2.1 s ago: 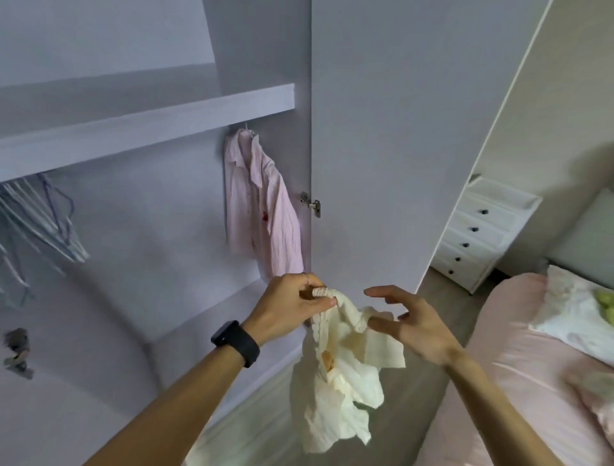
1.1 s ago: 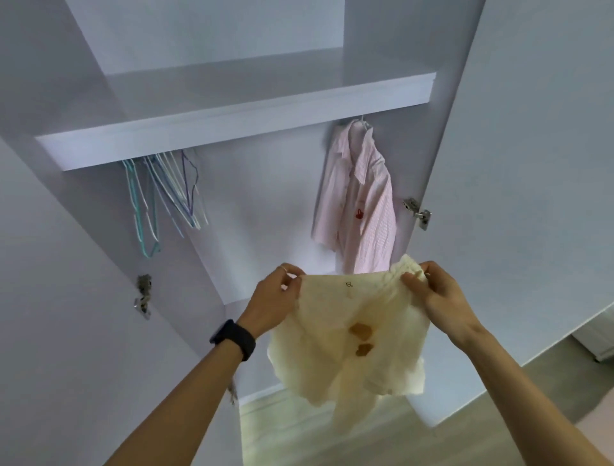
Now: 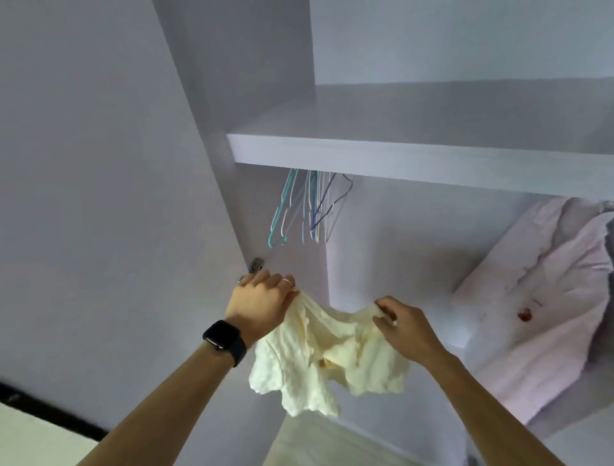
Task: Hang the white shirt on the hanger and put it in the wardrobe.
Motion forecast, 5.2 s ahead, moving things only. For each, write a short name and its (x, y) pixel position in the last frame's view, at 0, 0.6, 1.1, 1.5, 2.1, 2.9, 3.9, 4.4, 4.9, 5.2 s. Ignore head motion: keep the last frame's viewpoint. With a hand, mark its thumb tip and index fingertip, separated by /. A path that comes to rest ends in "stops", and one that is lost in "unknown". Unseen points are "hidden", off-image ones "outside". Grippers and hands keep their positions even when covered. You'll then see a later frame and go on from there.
white short-sleeved shirt: (326, 356) (232, 329) (222, 335) (223, 326) (221, 341) (294, 442) outside (304, 454) outside (268, 464)
white wire hanger: hidden hidden (323, 208) (319, 202) (344, 201) (323, 360) (384, 365) (368, 306) (333, 335) (337, 376)
left hand: (292, 294)/(285, 290) (205, 251)/(206, 242) (210, 249)/(217, 222) (211, 247)/(217, 221) (207, 248)/(214, 224) (301, 359)/(311, 356) (291, 368)/(291, 353) (311, 346)/(308, 345) (255, 284)/(255, 285) (213, 278)/(215, 277)
right hand: (376, 319)/(374, 314) (325, 218)/(338, 219) (316, 223)/(315, 229) (304, 213)/(302, 224) (335, 218)/(339, 223) (428, 432)/outside (408, 337)/(408, 374) (410, 331)/(419, 372) (379, 353)/(391, 381) (369, 356)/(393, 382)

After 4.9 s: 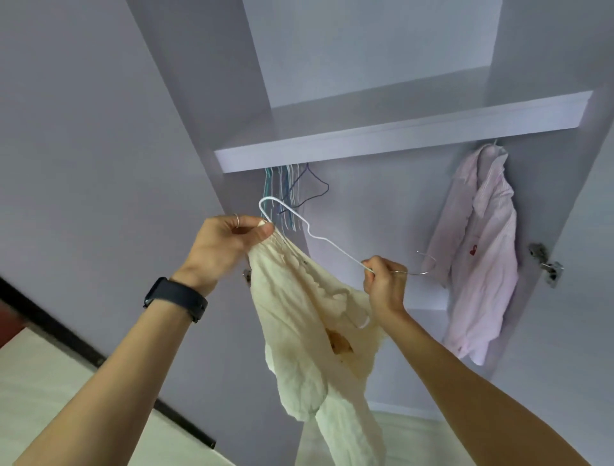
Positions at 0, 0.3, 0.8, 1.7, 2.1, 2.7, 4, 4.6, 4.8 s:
white short-sleeved shirt: (317, 341) (308, 346) (313, 319) (322, 354) (312, 354) (306, 346) (306, 360) (311, 353) (344, 354)
white wire hanger: (331, 264) (340, 295) (344, 273) (324, 270) (297, 279) (273, 280) (279, 287) (313, 296) (339, 297)
left hand: (272, 226)/(272, 229) (242, 230)/(242, 231) (207, 242)/(221, 242) (294, 276)/(288, 256) (278, 261)/(281, 273) (270, 256)/(272, 263) (274, 264)/(276, 272) (316, 276)/(318, 282) (343, 276)/(342, 275)
right hand: (365, 266)/(377, 283) (359, 274)/(380, 286) (366, 250)/(385, 258) (316, 241)/(335, 250) (355, 264)/(355, 278) (358, 276)/(363, 260) (390, 296)/(398, 295) (362, 305)/(358, 302) (382, 309)/(384, 312)

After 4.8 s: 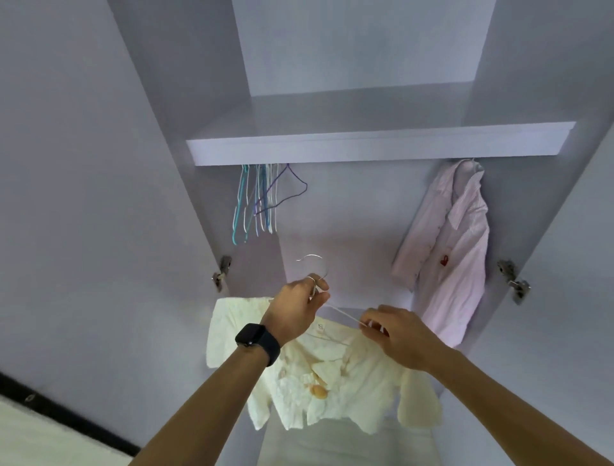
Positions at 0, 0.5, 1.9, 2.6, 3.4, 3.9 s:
white short-sleeved shirt: (321, 370) (387, 357) (444, 245) (440, 251) (431, 246) (431, 246)
white wire hanger: (321, 312) (370, 288) (464, 165) (461, 182) (454, 175) (454, 175)
left hand: (326, 290)/(324, 288) (346, 262)/(345, 241) (371, 156)/(376, 130) (372, 170)/(373, 132) (531, 438)/(556, 427) outside
right hand: (364, 325)/(365, 327) (410, 297)/(411, 302) (451, 176)/(465, 184) (460, 198)/(469, 191) outside unknown

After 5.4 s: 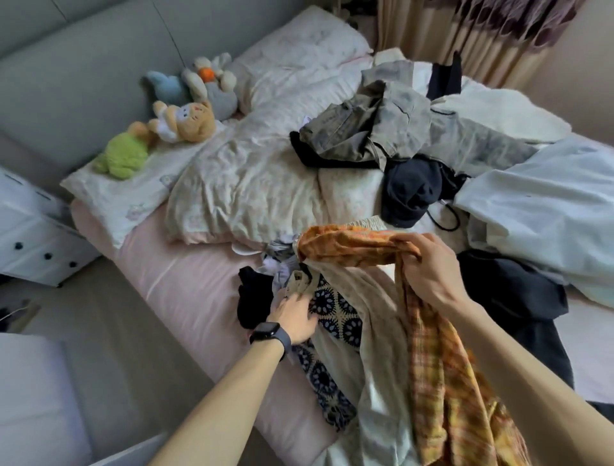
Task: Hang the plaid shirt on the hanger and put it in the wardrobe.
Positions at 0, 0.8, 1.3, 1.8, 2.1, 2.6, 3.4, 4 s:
left hand: (316, 309)/(312, 292) outside outside outside outside unknown

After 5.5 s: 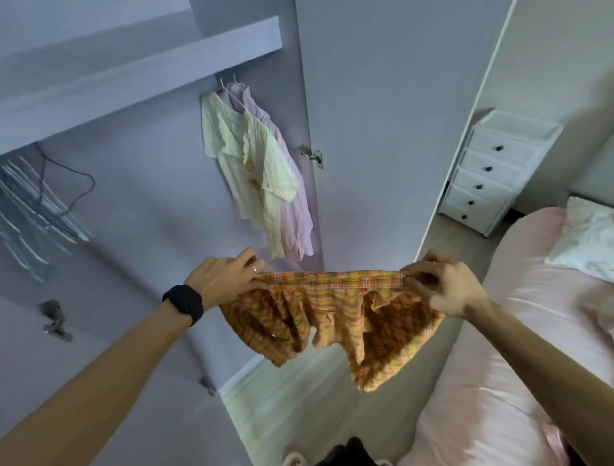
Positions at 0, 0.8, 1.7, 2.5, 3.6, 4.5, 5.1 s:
orange plaid shirt: (336, 317) (350, 321) (340, 322) (276, 310) (96, 315) (70, 362) (133, 346)
purple wire hanger: (59, 184) (59, 184) (59, 184) (59, 184) (64, 199) (84, 148) (197, 202)
left hand: (265, 282)/(247, 272) (267, 258)/(258, 254) (256, 279)/(249, 286) (257, 259)/(260, 242) outside outside (48, 313)/(41, 283)
right hand: (409, 282)/(403, 273) (428, 258)/(424, 260) (411, 262)/(418, 267) (263, 251)/(258, 254) (35, 196)/(62, 199) (71, 175)/(77, 176) (218, 204)/(212, 210)

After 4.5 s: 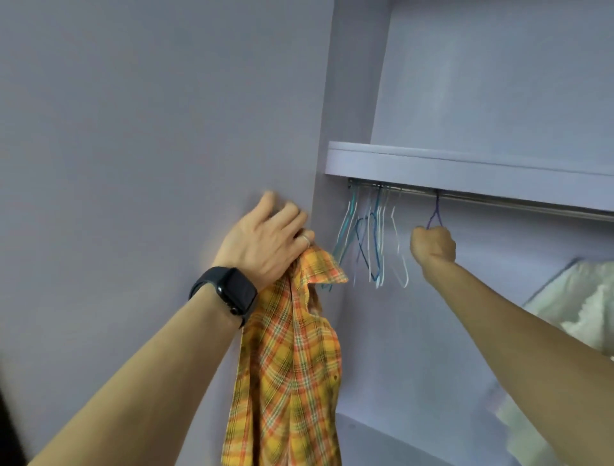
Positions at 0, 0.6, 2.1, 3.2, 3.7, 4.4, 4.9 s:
orange plaid shirt: (288, 365) (345, 436) outside outside outside outside outside
purple wire hanger: (427, 231) (590, 331) outside outside outside (600, 273) (545, 344)
left hand: (293, 235)/(305, 222) (331, 306)/(351, 279) outside outside outside (497, 241)/(474, 221) (445, 355)/(454, 295)
right hand: (423, 233)/(422, 237) outside outside outside outside (579, 427)/(613, 453) (613, 279)/(606, 294)

